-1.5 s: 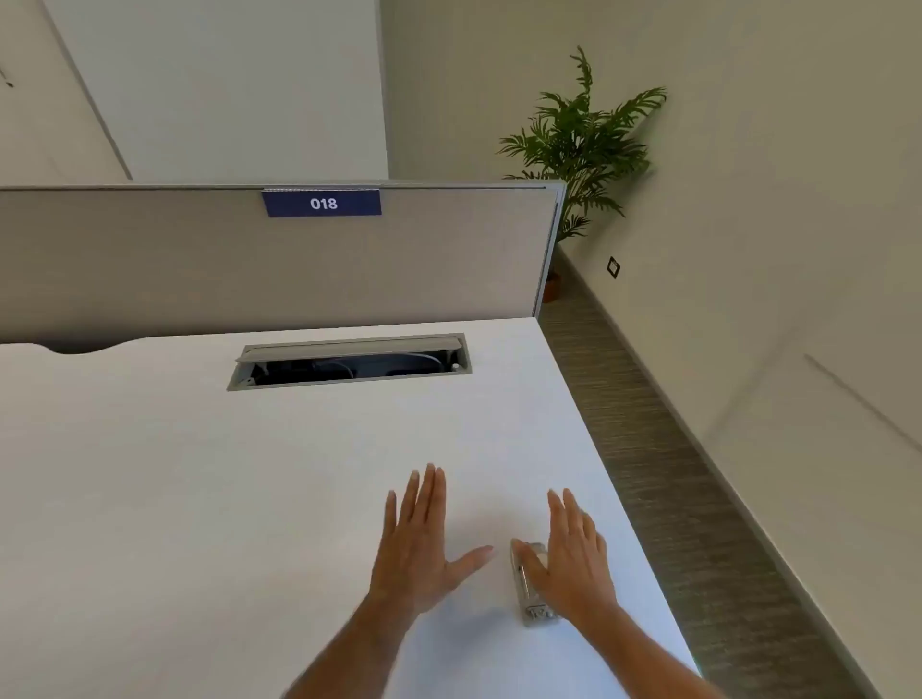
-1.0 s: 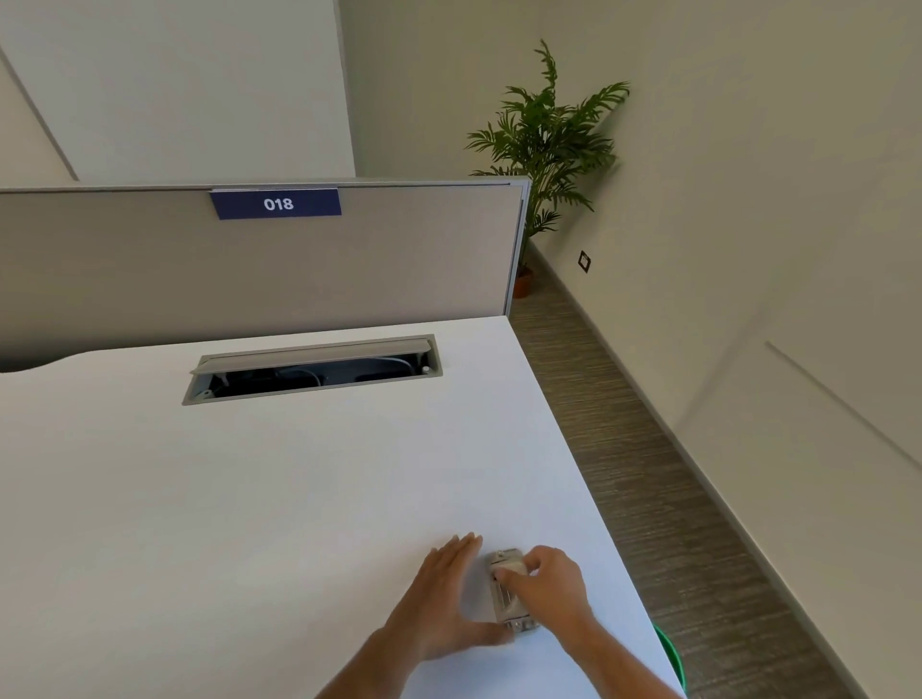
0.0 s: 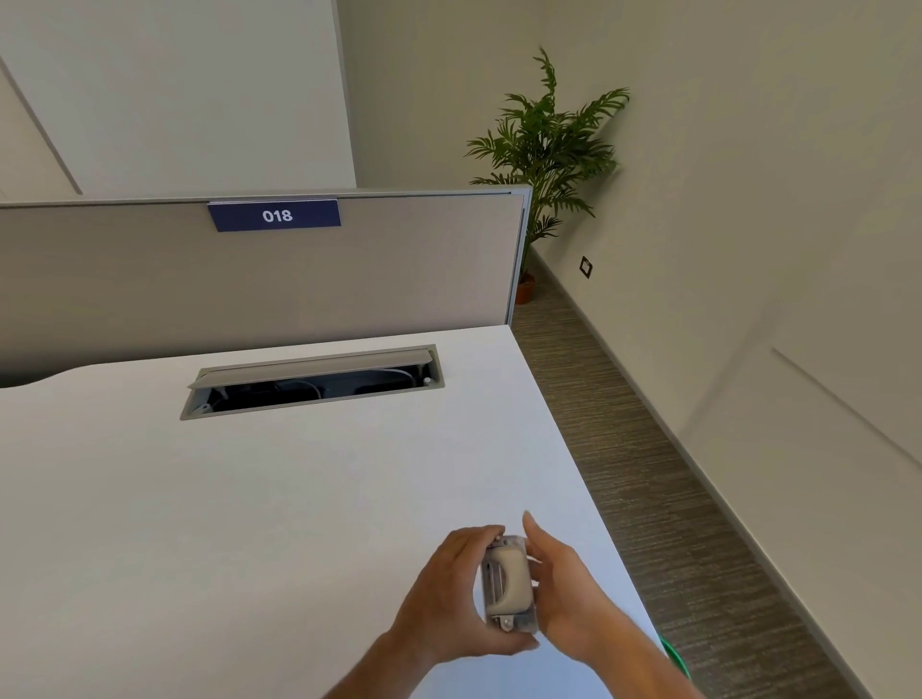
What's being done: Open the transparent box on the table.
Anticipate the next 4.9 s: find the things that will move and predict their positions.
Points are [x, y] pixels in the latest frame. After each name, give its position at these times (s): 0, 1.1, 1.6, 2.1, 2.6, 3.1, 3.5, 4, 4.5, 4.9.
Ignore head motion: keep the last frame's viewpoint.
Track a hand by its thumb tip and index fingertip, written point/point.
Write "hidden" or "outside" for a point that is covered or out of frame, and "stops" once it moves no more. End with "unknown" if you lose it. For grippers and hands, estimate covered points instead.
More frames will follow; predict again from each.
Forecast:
grey hole-punch lid: [509, 582] [511, 582] [514, 581] [515, 578] [507, 559] stops
transparent plastic box: [514, 602] [516, 600] [519, 599] [520, 596] [513, 579] [515, 579] [514, 581] [512, 580] [515, 581] [534, 580]
left hand: [538, 646]/[507, 527] [537, 644]/[511, 517] [539, 643]/[516, 523] [540, 639]/[519, 523] [536, 616]/[505, 507] [543, 614]/[508, 507] [541, 614]/[510, 510] [539, 612]/[511, 512] [540, 616]/[510, 509] [539, 621]/[509, 514]
right hand: [518, 519]/[488, 556] [521, 520]/[476, 536] [522, 514]/[476, 529] [526, 510]/[480, 527] [521, 518]/[473, 531] [524, 520]/[476, 531] [524, 522]/[478, 530] [527, 520]/[476, 527] [532, 523]/[482, 527] [538, 530]/[487, 534]

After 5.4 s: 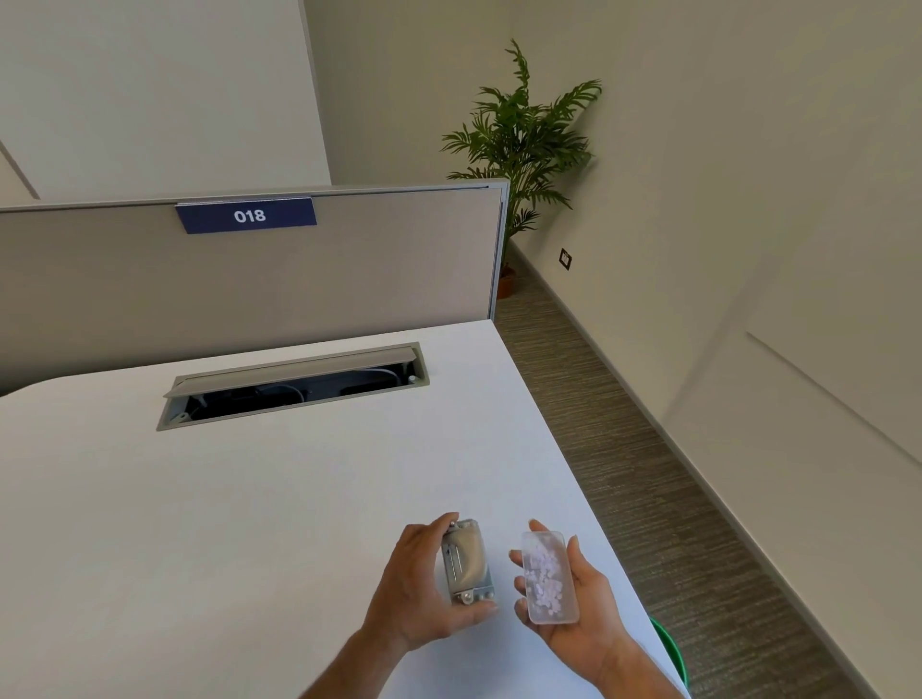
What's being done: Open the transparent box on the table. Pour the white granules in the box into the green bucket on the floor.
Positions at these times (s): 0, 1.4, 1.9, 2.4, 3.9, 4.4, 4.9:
grey hole-punch lid: [467, 562] [440, 584] stops
transparent plastic box: [549, 578] [543, 594] [602, 622] [759, 640] [696, 655] [667, 644] [679, 643]
left hand: [498, 615]/[457, 514] [471, 601]/[431, 521] [544, 607]/[505, 508] [691, 623]/[624, 520] [658, 593]/[620, 552] [651, 602]/[619, 557] [665, 592]/[631, 548]
right hand: [566, 534]/[523, 528] [554, 550]/[514, 538] [629, 587]/[584, 560] [788, 610]/[736, 575] [705, 633]/[685, 627] [653, 639]/[678, 625] [669, 623]/[678, 619]

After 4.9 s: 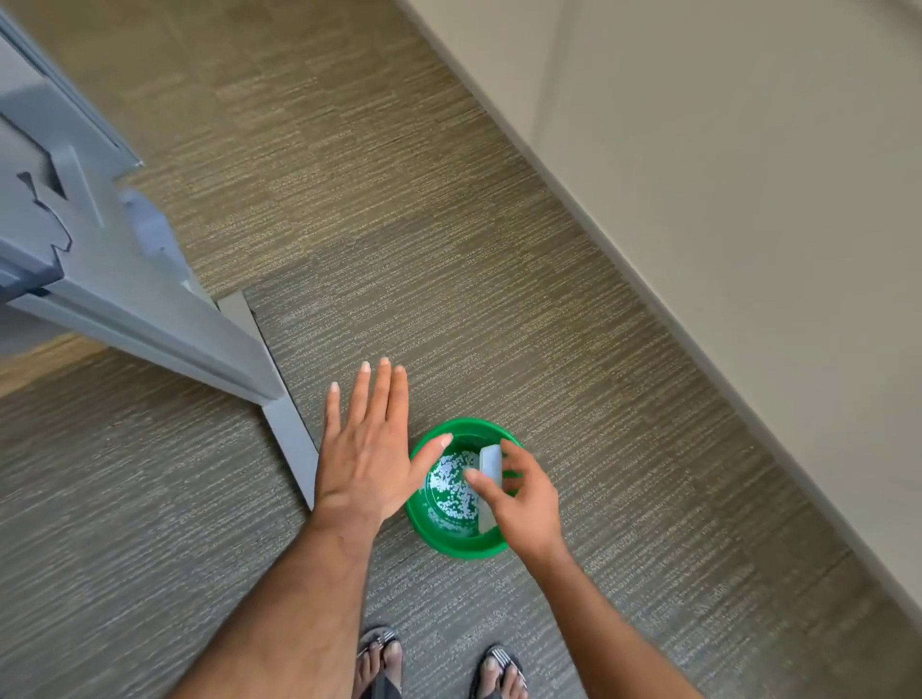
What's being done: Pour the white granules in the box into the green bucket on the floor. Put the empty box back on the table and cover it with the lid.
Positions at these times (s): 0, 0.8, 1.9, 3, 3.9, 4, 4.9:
transparent plastic box: [490, 486] [472, 557] hidden hidden hidden hidden hidden
right hand: [470, 465]/[499, 441] [810, 251]/[366, 311] unknown

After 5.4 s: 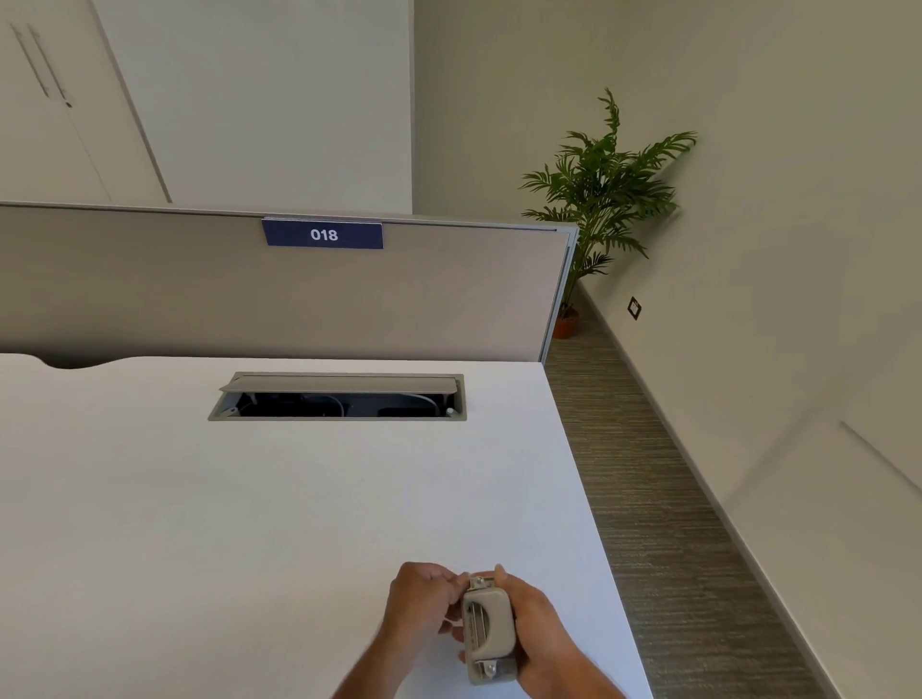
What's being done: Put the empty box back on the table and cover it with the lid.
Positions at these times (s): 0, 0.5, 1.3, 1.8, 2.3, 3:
grey hole-punch lid: [488, 625] [486, 612] [478, 592] [486, 584] [484, 596] [466, 621]
transparent plastic box: [491, 649] [489, 639] [481, 621] [491, 618] [486, 628] [468, 647]
left hand: [465, 580]/[468, 599] [458, 590]/[470, 580] [451, 570]/[462, 563] [466, 633]/[471, 591] [461, 645]/[468, 604] [440, 653]/[453, 623]
right hand: [496, 570]/[465, 594] [507, 562]/[466, 593] [504, 636]/[469, 616] [510, 627]/[479, 603] [509, 647]/[475, 620] [477, 630]/[474, 632]

